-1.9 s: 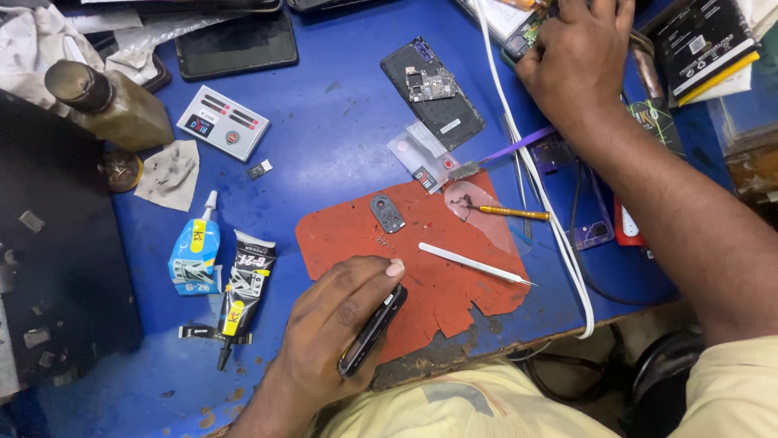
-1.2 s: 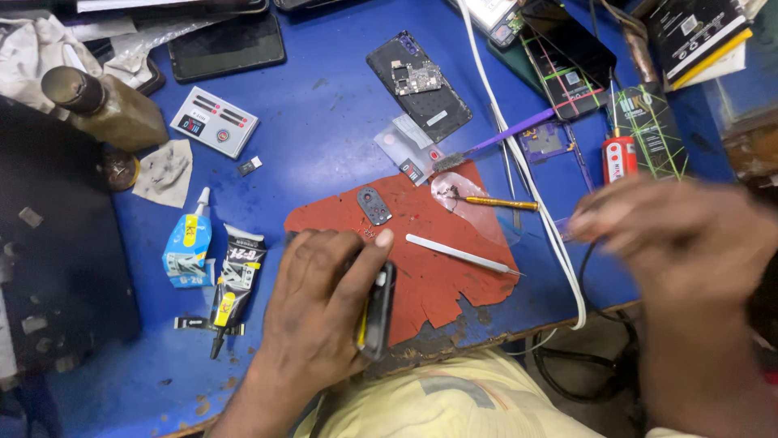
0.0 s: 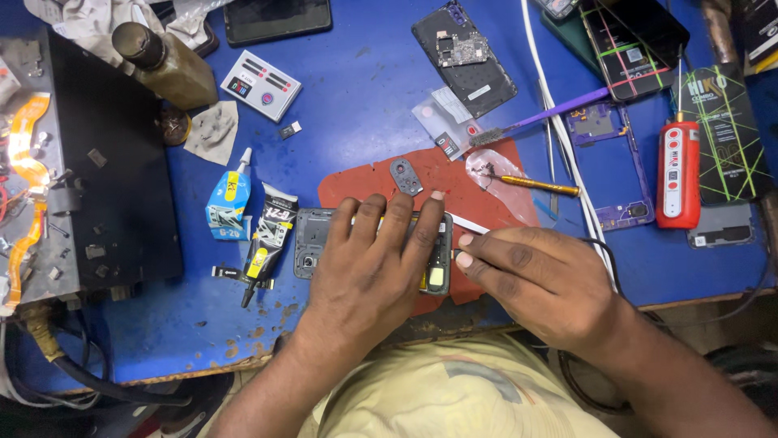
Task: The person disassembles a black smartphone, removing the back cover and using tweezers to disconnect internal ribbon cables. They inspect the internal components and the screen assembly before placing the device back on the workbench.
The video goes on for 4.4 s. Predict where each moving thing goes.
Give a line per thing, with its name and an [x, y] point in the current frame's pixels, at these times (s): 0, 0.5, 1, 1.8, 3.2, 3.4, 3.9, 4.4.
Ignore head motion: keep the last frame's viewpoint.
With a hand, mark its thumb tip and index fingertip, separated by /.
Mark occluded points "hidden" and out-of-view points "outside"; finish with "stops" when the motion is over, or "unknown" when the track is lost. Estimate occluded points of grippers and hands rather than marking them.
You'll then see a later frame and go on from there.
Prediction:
black smartphone: [373, 248] [359, 276] [380, 231] [373, 237] [380, 220] [387, 210] stops
black charging cable: [608, 258] [606, 265] hidden hidden [456, 317] stops
left hand: [414, 251]/[432, 190] [426, 284]/[439, 196] [329, 304]/[359, 197] [384, 252]/[384, 229] [359, 239]/[373, 207] [379, 248]/[385, 219] stops
right hand: [476, 272]/[469, 250] [446, 293]/[430, 269] [461, 269]/[467, 244] [427, 286]/[420, 222] [440, 274]/[430, 249] [441, 268]/[433, 240] [443, 269]/[432, 241] [446, 252]/[436, 230]

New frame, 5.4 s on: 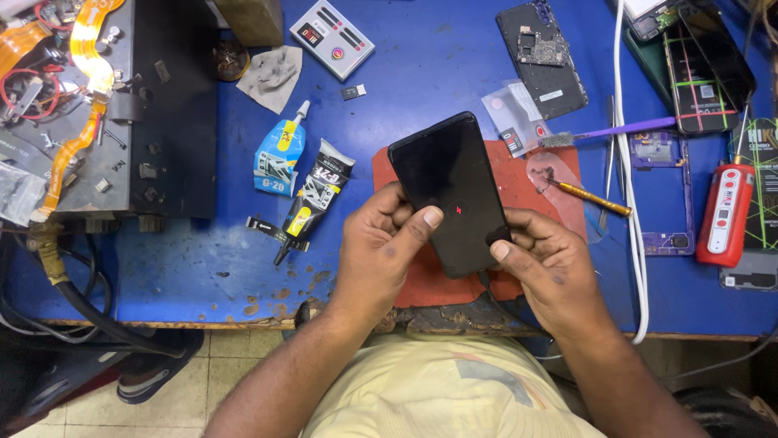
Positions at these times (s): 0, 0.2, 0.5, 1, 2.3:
black smartphone: [450, 192] [455, 198] [449, 205] [443, 201] [526, 67]
black charging cable: [503, 309] [507, 310] [510, 308] hidden [571, 247]
left hand: [434, 213]/[441, 190] [440, 218]/[445, 196] [439, 234]/[442, 214] [441, 239]/[440, 219] [336, 290]/[343, 271]
right hand: [498, 248]/[487, 218] [487, 254]/[477, 228] [487, 256]/[479, 230] [487, 260]/[481, 221] [557, 115]/[554, 73]

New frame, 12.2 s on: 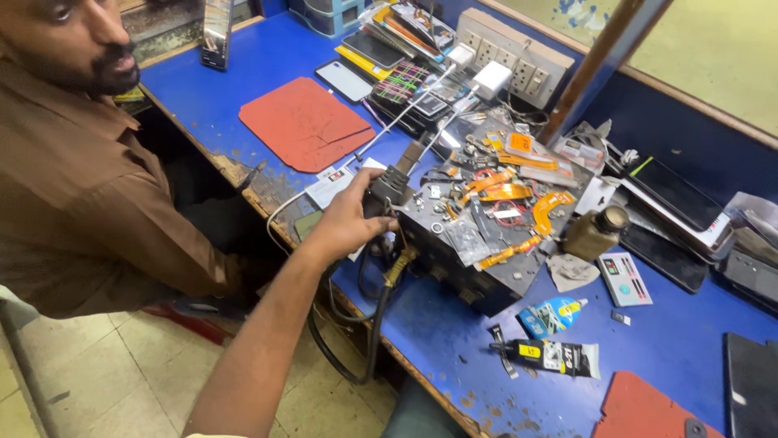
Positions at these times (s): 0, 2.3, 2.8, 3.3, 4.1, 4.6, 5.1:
small dark camera lens cover: [694, 428] [694, 428] [694, 428] [694, 428] [694, 428] [694, 428] outside
silver tweezers: hidden hidden [678, 367] outside outside stops
left hand: [397, 226]/[387, 180] [310, 240]/[327, 214] [304, 256]/[309, 225] [440, 350]/[446, 311] outside outside outside

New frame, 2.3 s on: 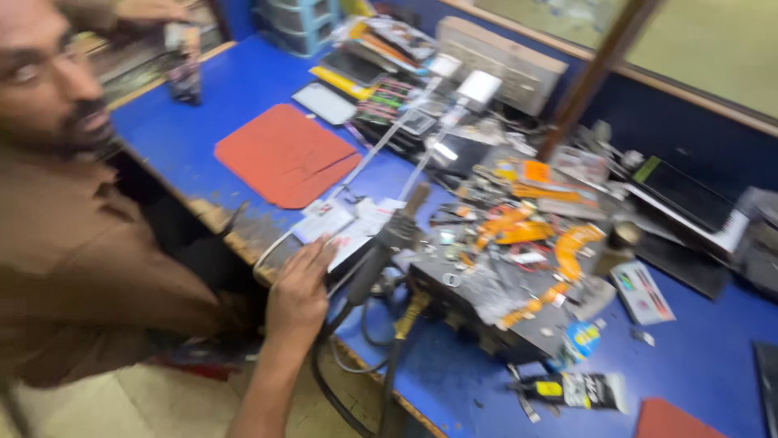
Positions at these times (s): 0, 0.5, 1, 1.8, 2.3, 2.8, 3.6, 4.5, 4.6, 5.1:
small dark camera lens cover: outside outside outside outside outside outside [710, 386] stops
silver tweezers: hidden [712, 382] outside outside stops
left hand: [316, 272]/[331, 244] [311, 291]/[315, 259] [466, 384]/[469, 344] outside outside outside outside outside outside outside
right hand: outside/[500, 430] [562, 424]/[570, 412] outside outside outside outside outside outside outside outside

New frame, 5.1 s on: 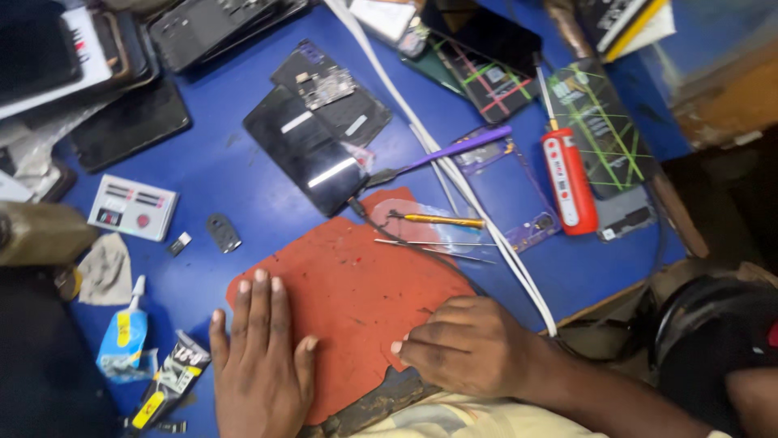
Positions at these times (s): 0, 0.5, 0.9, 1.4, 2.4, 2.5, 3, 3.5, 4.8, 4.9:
black smartphone: [305, 151] [305, 151] [305, 151] [305, 151] [305, 151] [290, 137] [293, 127] [275, 128] [276, 231] [280, 233]
black charging cable: [438, 259] [438, 259] [438, 259] [438, 259] [438, 259] [438, 259] [438, 259] [444, 234] [435, 306] [437, 306]
left hand: [309, 334]/[273, 283] [308, 347]/[294, 314] [306, 346]/[300, 310] [310, 345]/[307, 309] [313, 368]/[304, 333] [310, 369]/[302, 334] [314, 368]/[304, 334] [272, 366]/[249, 330] [233, 250]/[239, 225] [227, 248]/[242, 225]
right hand: [413, 361]/[406, 349] [571, 309]/[584, 299] [720, 262]/[698, 249] [709, 271]/[705, 260] [324, 177]/[324, 135] [307, 176]/[300, 106] [295, 179]/[289, 63] [285, 167]/[288, 124] [312, 273]/[286, 209] [317, 272]/[292, 211]

